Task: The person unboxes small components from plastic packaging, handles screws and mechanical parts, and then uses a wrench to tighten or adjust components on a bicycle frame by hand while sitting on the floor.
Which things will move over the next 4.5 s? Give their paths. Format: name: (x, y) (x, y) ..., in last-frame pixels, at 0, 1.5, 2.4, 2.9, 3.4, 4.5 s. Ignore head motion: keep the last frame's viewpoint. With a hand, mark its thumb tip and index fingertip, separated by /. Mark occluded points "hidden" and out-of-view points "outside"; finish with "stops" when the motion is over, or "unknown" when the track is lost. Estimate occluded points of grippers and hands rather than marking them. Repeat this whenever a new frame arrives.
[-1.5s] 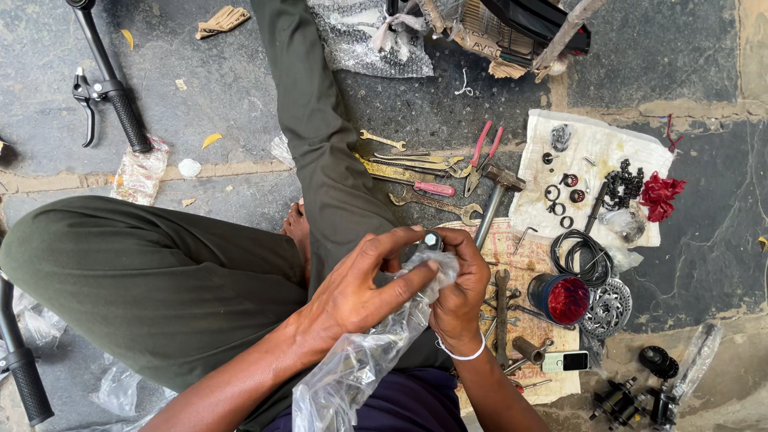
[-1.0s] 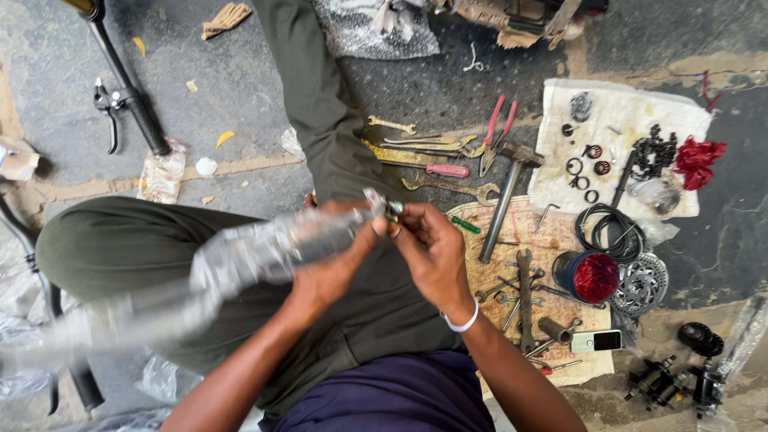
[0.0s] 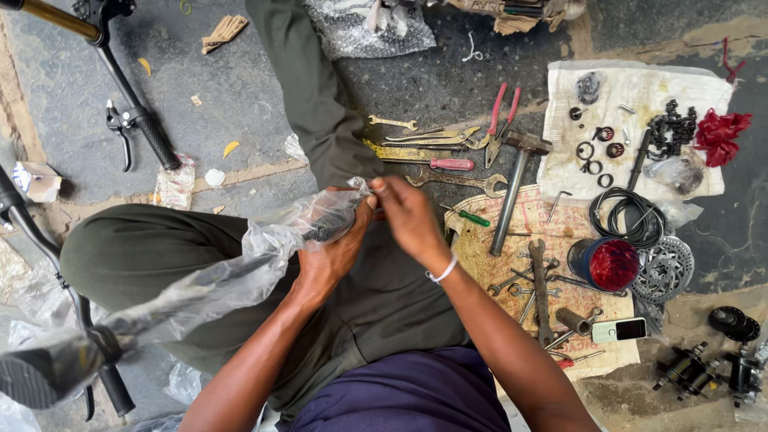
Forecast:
black kickstand in clear plastic wrap: (216, 282) (182, 256) (192, 267) (194, 258) (198, 269) (202, 282)
left hand: (371, 202)/(361, 205) (356, 190)/(352, 199) (364, 191)/(355, 196) (358, 197)/(346, 191) (362, 193)/(353, 201) (359, 195)/(352, 201)
right hand: (377, 190)/(371, 189) (360, 193)/(358, 202) (359, 193)/(346, 190) (381, 188)/(359, 188) (355, 195)/(349, 191) (355, 193)/(347, 189)

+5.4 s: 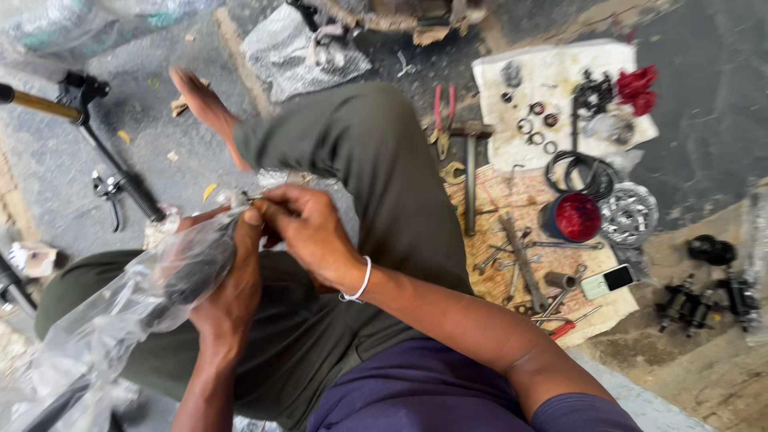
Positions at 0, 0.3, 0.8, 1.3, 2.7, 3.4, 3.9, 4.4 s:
black kickstand in clear plastic wrap: (114, 342) (123, 322) (120, 273) hidden outside outside outside outside
left hand: (250, 215)/(234, 211) (262, 202)/(250, 200) (274, 156)/(258, 155) outside outside outside outside outside
right hand: (256, 207)/(251, 207) (271, 196)/(266, 193) (283, 160)/(277, 160) outside outside outside outside outside

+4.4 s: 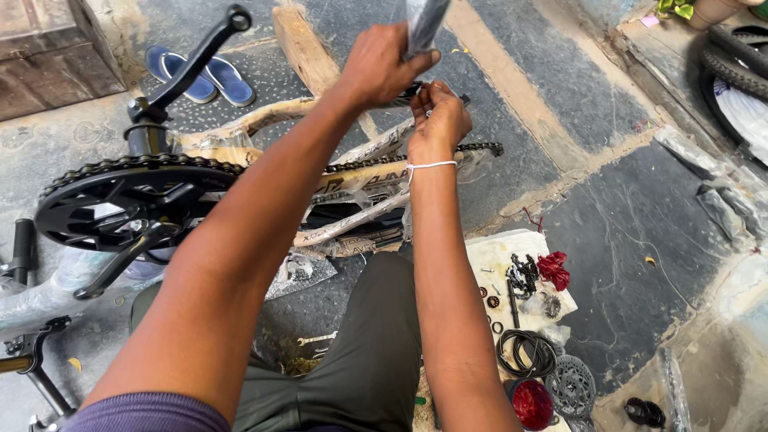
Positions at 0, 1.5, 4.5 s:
black kickstand in clear plastic wrap: (426, 22) (404, 35) hidden
right hand: (437, 84)/(438, 81) (439, 85)/(440, 83) (448, 73)/(450, 70)

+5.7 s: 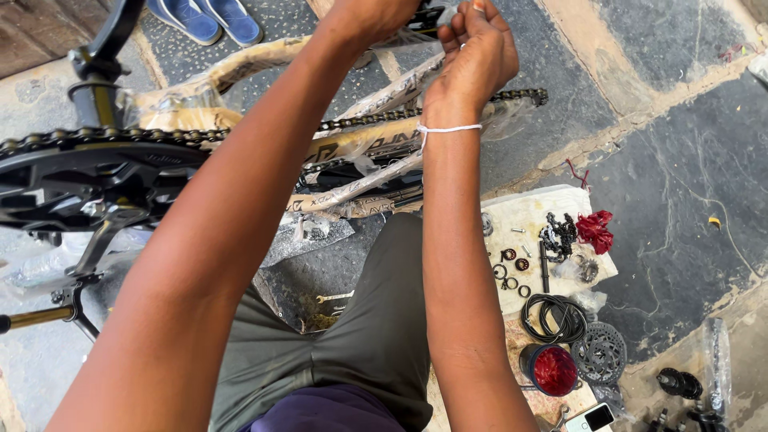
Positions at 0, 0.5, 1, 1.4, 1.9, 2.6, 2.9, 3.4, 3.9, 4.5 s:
small silver nut: hidden hidden (464, 61) (459, 58) hidden hidden hidden (445, 63) stops
right hand: (475, 6)/(479, 1) (476, 15)/(480, 10) (475, 17)/(478, 11) (473, 20)/(476, 15) (470, 19)/(474, 16) (457, 21)/(455, 15) (462, 18)/(462, 15) (447, 23)/(443, 20) stops

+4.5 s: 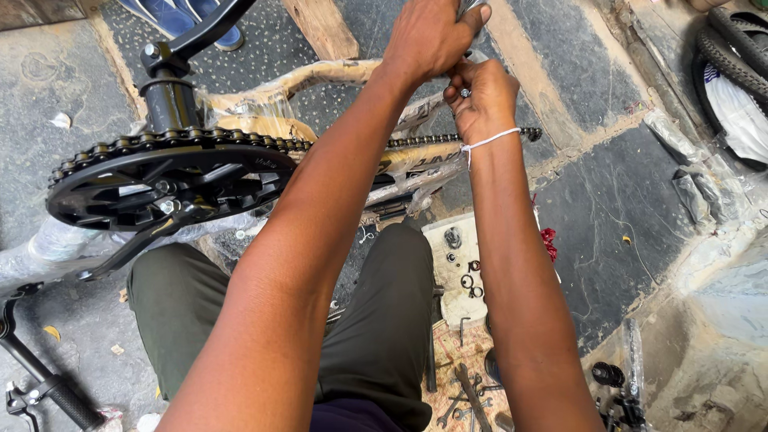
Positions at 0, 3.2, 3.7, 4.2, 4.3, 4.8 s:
small silver nut: (464, 92) hidden hidden (498, 319) (502, 330) hidden
left hand: (483, 9)/outside (430, 52)/(431, 41) unknown

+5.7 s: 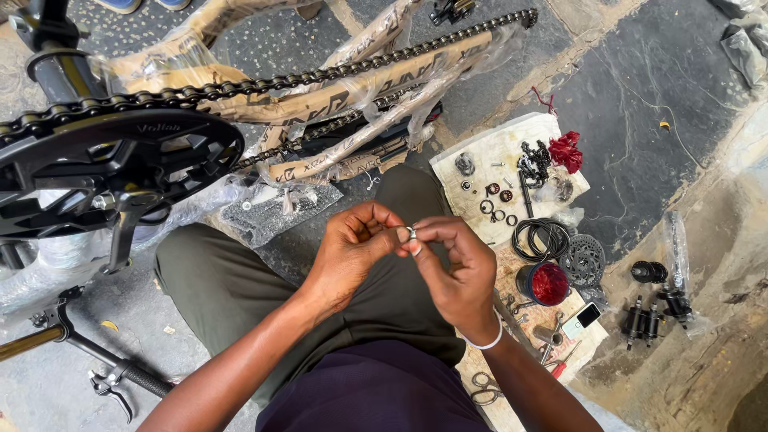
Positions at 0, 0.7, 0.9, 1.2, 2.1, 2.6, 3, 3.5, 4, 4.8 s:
small silver nut: (410, 233) hidden hidden hidden hidden hidden outside outside outside hidden
left hand: (402, 233)/(402, 232) (398, 43)/(388, 53) outside outside outside outside outside outside outside outside
right hand: (417, 244)/(419, 232) (465, 66)/(460, 58) outside outside outside outside outside outside outside outside

